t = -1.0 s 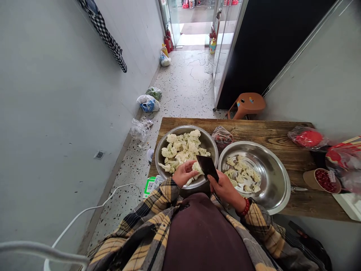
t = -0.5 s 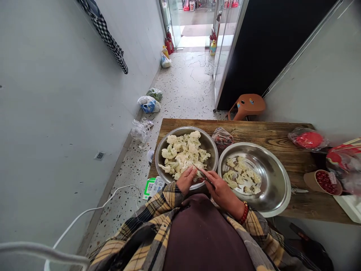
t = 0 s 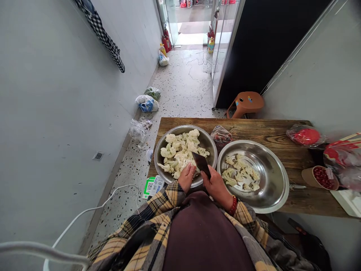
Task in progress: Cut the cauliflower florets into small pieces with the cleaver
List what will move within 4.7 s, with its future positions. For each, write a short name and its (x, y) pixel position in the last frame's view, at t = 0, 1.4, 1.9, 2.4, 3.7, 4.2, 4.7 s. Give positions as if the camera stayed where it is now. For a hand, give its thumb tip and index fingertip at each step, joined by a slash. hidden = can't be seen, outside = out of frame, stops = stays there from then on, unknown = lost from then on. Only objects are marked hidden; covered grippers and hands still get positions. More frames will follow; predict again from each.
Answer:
cleaver with wooden handle: (202, 166) (240, 161) (265, 168) (232, 171) (203, 175) (206, 171) (219, 162)
cauliflower floret: (193, 169) (202, 169) (224, 162) hidden hidden hidden hidden
cauliflower floret: hidden hidden hidden (178, 160) (194, 174) hidden hidden
left hand: (197, 166)/(200, 162) (203, 163)/(206, 160) (227, 165)/(224, 157) (183, 160)/(181, 160) (199, 173)/(200, 175) (204, 178)/(204, 179) (179, 161)/(179, 159)
right hand: (202, 172)/(199, 169) (234, 166)/(232, 174) (259, 173)/(255, 176) (232, 172)/(229, 175) (202, 179)/(196, 169) (205, 175)/(202, 174) (215, 165)/(215, 172)

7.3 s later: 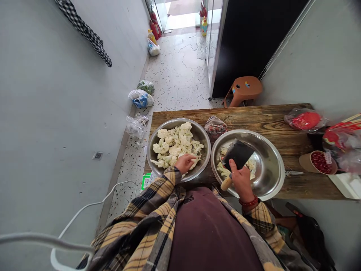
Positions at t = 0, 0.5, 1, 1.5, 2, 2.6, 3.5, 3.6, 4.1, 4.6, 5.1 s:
cleaver with wooden handle: (238, 157) (199, 154) (204, 156) (191, 163) (181, 166) (201, 153) (202, 156) (200, 159) (200, 158) (196, 161) (194, 160)
cauliflower floret: hidden (183, 165) (178, 159) (179, 166) (181, 172) hidden hidden hidden hidden hidden hidden
cauliflower floret: hidden hidden hidden hidden hidden (175, 163) (181, 156) stops
left hand: (194, 162)/(197, 159) (183, 174)/(186, 176) (182, 161)/(184, 163) (184, 166)/(184, 170) (184, 169)/(184, 174) (180, 168)/(183, 156) (186, 155)/(185, 152) (186, 154)/(186, 151) (187, 161)/(185, 148) (183, 162)/(183, 150) (183, 162)/(184, 150)
right hand: (230, 161)/(227, 167) (197, 158)/(195, 155) (200, 160)/(201, 166) (189, 170)/(186, 165) (185, 172)/(181, 166) (198, 158)/(199, 161) (198, 163)/(200, 170) (197, 165)/(196, 168) (197, 165)/(202, 173) (194, 168)/(198, 175) (192, 167)/(190, 167)

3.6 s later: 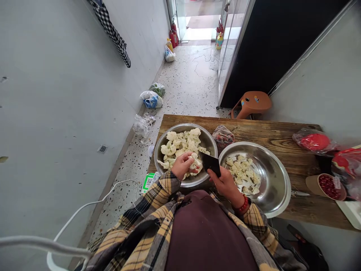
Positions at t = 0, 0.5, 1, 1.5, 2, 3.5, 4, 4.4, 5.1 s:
cleaver with wooden handle: (211, 165) (212, 164) (207, 166) (205, 165) (206, 164) (207, 164) (206, 161) (205, 160) (202, 168)
left hand: (198, 158)/(197, 155) (197, 165)/(195, 152) (193, 166)/(194, 154) (193, 165)/(194, 154) (194, 163)/(195, 154) (198, 162)/(199, 156) (199, 162)/(199, 157) (199, 162)/(199, 156) (201, 166)/(198, 160)
right hand: (209, 170)/(207, 173) (208, 170)/(212, 179) (205, 173)/(208, 181) (203, 171)/(200, 172) (203, 170)/(201, 171) (204, 170)/(201, 168) (203, 166)/(202, 164) (202, 164)/(200, 161) (199, 168)/(196, 164)

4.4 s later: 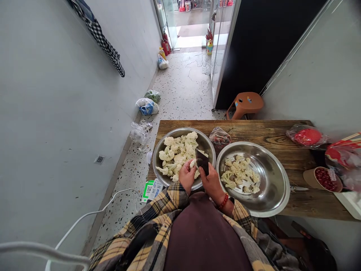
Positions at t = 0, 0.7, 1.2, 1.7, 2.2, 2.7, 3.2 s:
cleaver with wooden handle: (202, 163) (200, 171) (199, 172) (246, 165) (264, 172) (236, 174) (232, 160)
cauliflower floret: (193, 165) (194, 167) (194, 169) (208, 167) hidden hidden hidden
left hand: (198, 165)/(197, 160) (199, 169)/(196, 164) (200, 174)/(197, 170) (211, 168)/(211, 162) (210, 157)/(212, 154) (207, 157)/(205, 156) (201, 160)/(196, 159)
right hand: (200, 167)/(199, 164) (198, 172)/(195, 167) (199, 174)/(196, 171) (241, 168)/(238, 172) (259, 172)/(253, 174) (234, 181)/(231, 185) (226, 168)/(224, 170)

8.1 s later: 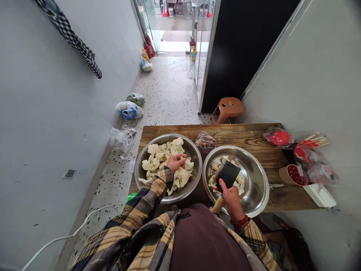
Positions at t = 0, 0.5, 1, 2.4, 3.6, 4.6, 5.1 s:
cleaver with wooden handle: (227, 176) (194, 172) (194, 172) (186, 170) (191, 179) (190, 181) (188, 180)
cauliflower floret: (186, 159) (172, 168) (169, 170) (183, 184) hidden hidden hidden
left hand: (187, 159)/(188, 158) (173, 169)/(176, 163) (173, 176)/(177, 176) (184, 186)/(186, 187) (173, 178)/(175, 171) stops
right hand: (219, 180)/(216, 178) (189, 178)/(187, 178) (186, 178)/(186, 176) (184, 175)/(186, 179) (188, 187)/(191, 194) (187, 190)/(184, 191) (185, 189)/(183, 190)

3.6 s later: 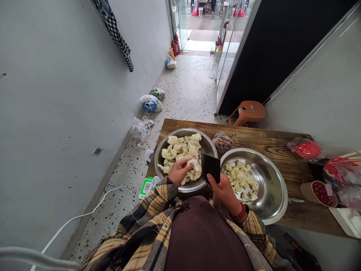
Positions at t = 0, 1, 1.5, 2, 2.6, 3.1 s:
cleaver with wooden handle: (211, 169) (210, 170) (208, 169) (207, 166) (205, 164) (202, 173)
left hand: (195, 165)/(195, 160) (195, 165)/(195, 160) (195, 165)/(195, 160) (196, 166)/(196, 162) (197, 166)/(196, 162) (199, 170)/(200, 167)
right hand: (208, 175)/(209, 183) (207, 178)/(203, 179) (206, 176)/(202, 177) (205, 174)/(203, 176) (203, 171)/(201, 167) (201, 177)/(197, 167)

